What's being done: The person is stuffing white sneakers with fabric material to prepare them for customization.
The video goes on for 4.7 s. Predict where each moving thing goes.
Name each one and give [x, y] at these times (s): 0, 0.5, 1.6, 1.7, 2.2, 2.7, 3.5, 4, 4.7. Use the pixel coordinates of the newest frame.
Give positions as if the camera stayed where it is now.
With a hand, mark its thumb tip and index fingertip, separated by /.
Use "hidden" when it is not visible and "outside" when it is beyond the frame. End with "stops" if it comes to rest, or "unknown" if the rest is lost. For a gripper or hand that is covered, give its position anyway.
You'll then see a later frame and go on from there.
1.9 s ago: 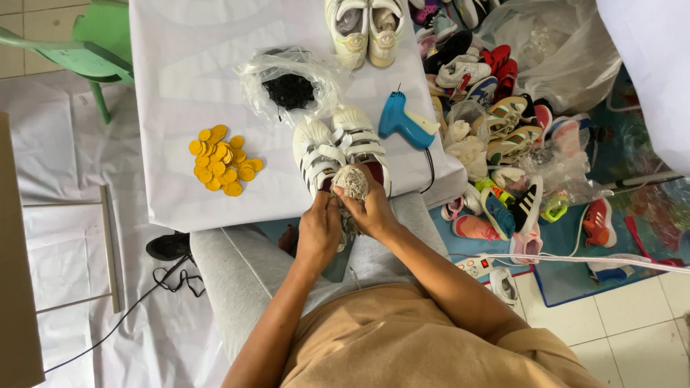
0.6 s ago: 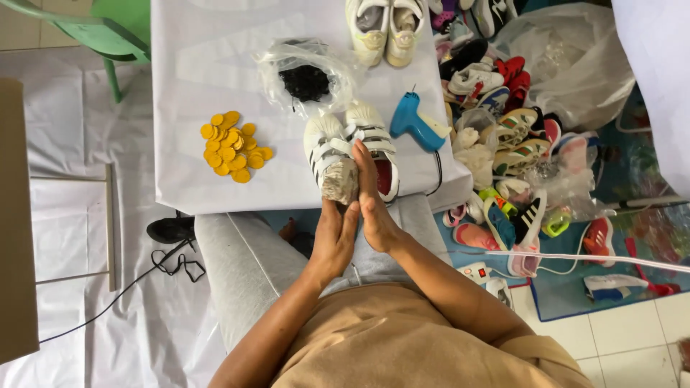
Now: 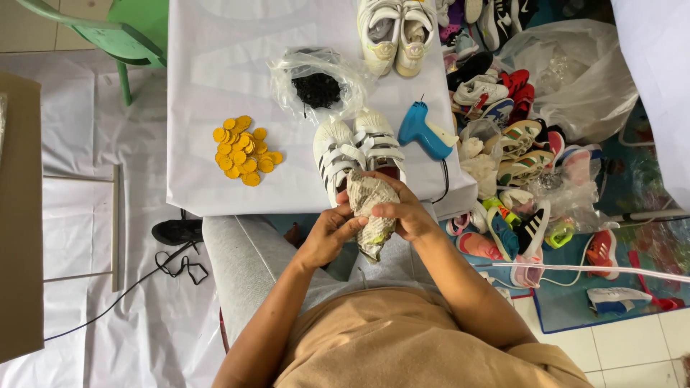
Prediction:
crumpled paper stuffing wad: [372, 210] [370, 205] [357, 213] [360, 212] [364, 206] [363, 199] [346, 196] stops
left hand: [374, 219]/[364, 234] [359, 203]/[369, 198] [327, 193]/[335, 200] [333, 197]/[337, 198] [340, 206]/[341, 203] [367, 223]/[353, 205] [351, 214]/[325, 187] [369, 213]/[334, 180] [365, 213]/[351, 197]
right hand: [365, 219]/[354, 178] [361, 196]/[366, 167] [348, 208]/[355, 189] [352, 202]/[356, 187] [349, 194]/[357, 180] [359, 189]/[368, 177] [334, 228]/[353, 173] [375, 177]/[347, 185] [378, 182]/[357, 181]

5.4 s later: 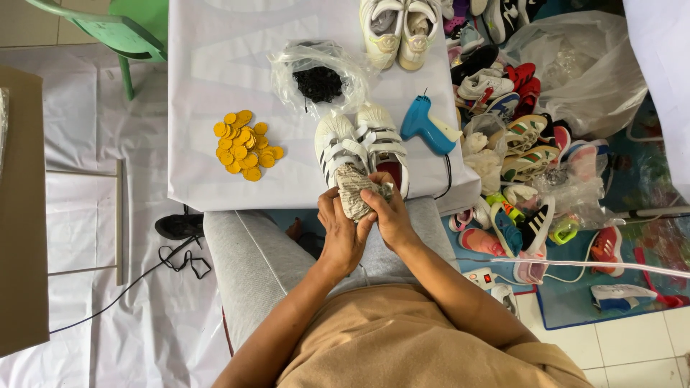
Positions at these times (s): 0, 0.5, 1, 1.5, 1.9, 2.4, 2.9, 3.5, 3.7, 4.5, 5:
crumpled paper stuffing wad: [358, 194] [348, 200] [344, 200] [344, 207] [345, 212] [345, 208] [350, 208] [347, 210] [346, 215] [345, 210] [347, 216]
left hand: [377, 214]/[353, 200] [332, 193]/[348, 177] [329, 189]/[348, 182] [329, 196]/[344, 193] [338, 184]/[338, 183] [356, 196]/[351, 186] [375, 212]/[356, 193] [330, 194]/[353, 200] [332, 198]/[356, 210] [324, 200]/[341, 199] [338, 197]/[351, 188]
right hand: [362, 191]/[366, 177] [347, 200]/[353, 188] [364, 201]/[355, 194] [359, 206]/[348, 206] [365, 188]/[345, 201] [360, 191]/[356, 178] [375, 196]/[359, 168] [348, 224]/[346, 177] [333, 226]/[330, 194] [336, 214]/[342, 185] [346, 205]/[348, 193]

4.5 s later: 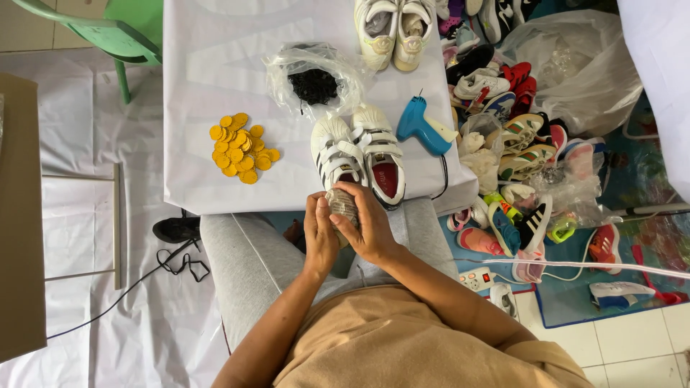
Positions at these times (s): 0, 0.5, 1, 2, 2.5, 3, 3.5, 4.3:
crumpled paper stuffing wad: [342, 211] [344, 217] [340, 214] [340, 223] [343, 222] [339, 226] [332, 237] [334, 228]
left hand: [321, 201]/[338, 200] [335, 199]/[347, 189] [324, 196]/[338, 194] [319, 200]/[332, 220] [326, 200]/[344, 200] [350, 206]/[338, 206] [310, 188]/[332, 212] [295, 186]/[316, 210]
right hand: [333, 216]/[338, 187] [343, 207]/[345, 195] [329, 232]/[339, 182] [352, 203]/[333, 210] [359, 204]/[344, 220] [350, 208]/[339, 203] [331, 215]/[319, 198] [336, 226]/[331, 189]

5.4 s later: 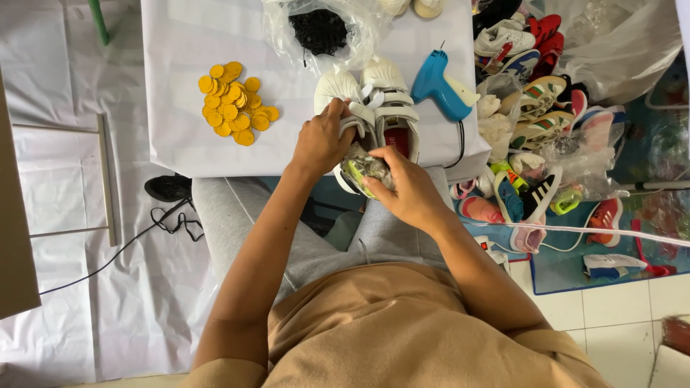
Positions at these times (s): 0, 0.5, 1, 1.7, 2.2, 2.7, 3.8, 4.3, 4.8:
crumpled paper stuffing wad: [365, 172] [357, 162] [360, 148] [359, 150] [361, 144] [359, 147] [357, 148] hidden hidden
left hand: [351, 129]/[345, 118] [352, 132]/[345, 120] [354, 134]/[346, 120] [352, 134]/[346, 119] [353, 136]/[348, 121] [349, 152]/[352, 124] [359, 153]/[352, 128] [354, 151]/[352, 128] [353, 152]/[353, 128]
right hand: [367, 184]/[372, 157] [346, 177]/[361, 142] [355, 180]/[349, 155] [351, 200]/[353, 167] [336, 210]/[352, 167] [342, 210]/[352, 168] [344, 206]/[350, 165] [346, 203]/[355, 166] [339, 197]/[357, 171]

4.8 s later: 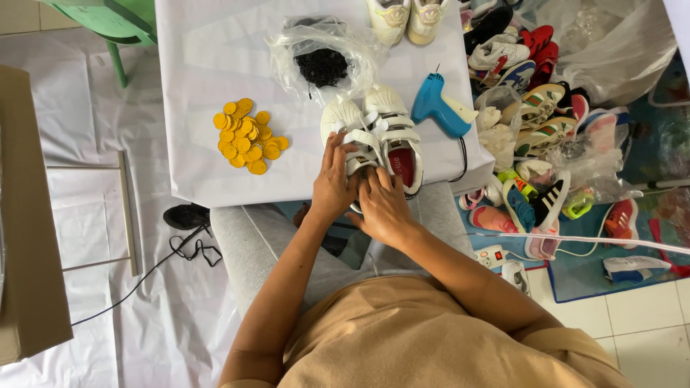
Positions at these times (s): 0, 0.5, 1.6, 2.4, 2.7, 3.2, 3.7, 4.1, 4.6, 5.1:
white sneaker with black stripes and velcro straps: [353, 152] [354, 151] [350, 149] [353, 146] [351, 141] [353, 143] [348, 131] [340, 139] stops
thin black tag fastener: hidden hidden hidden hidden hidden hidden hidden hidden [313, 70] [305, 109]
left hand: [358, 174]/[357, 153] [360, 173]/[356, 154] [350, 173]/[353, 148] [339, 169]/[355, 143] [337, 163]/[353, 138] [335, 163]/[352, 137] [335, 150]/[350, 123] [321, 131]/[312, 107] [322, 78]/[311, 77] [313, 109]/[307, 99]
right hand: [348, 218]/[364, 191] [350, 221]/[361, 189] [353, 222]/[359, 184] [342, 208]/[356, 179] [351, 211]/[353, 177] [401, 167]/[422, 125] [404, 154]/[410, 111] stops

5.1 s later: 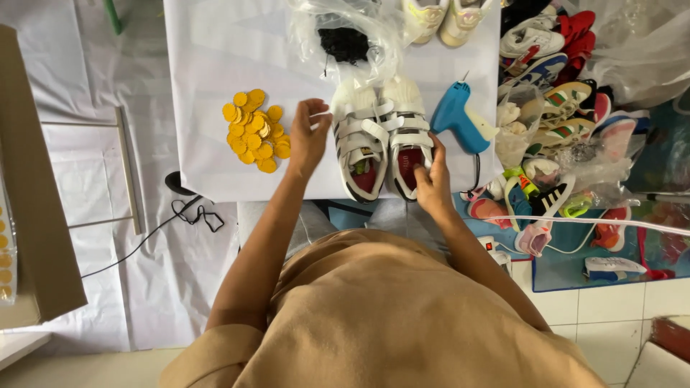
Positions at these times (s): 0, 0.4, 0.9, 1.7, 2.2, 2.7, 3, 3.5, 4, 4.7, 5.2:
thin black tag fastener: [321, 113] hidden hidden hidden hidden [339, 119] [336, 117] [340, 116] [342, 113] [345, 118] [347, 123]
left hand: [329, 115]/[323, 103] [357, 121]/[368, 99] [354, 122]/[359, 106] [346, 120]/[341, 109] [346, 116]/[342, 111] [337, 121]/[335, 117] [332, 126]/[335, 116] [334, 122]/[338, 116] [338, 120]/[337, 115] [335, 121]/[342, 118] [342, 129]/[336, 132]
right hand: [417, 168]/[428, 133] [394, 110]/[384, 91] [380, 113]/[386, 101] [361, 108]/[368, 109] [360, 110]/[369, 120] [357, 108]/[366, 118] [355, 108]/[364, 117] [367, 93]/[371, 110] [352, 109]/[363, 117] [354, 103]/[364, 116] [352, 122]/[358, 123]

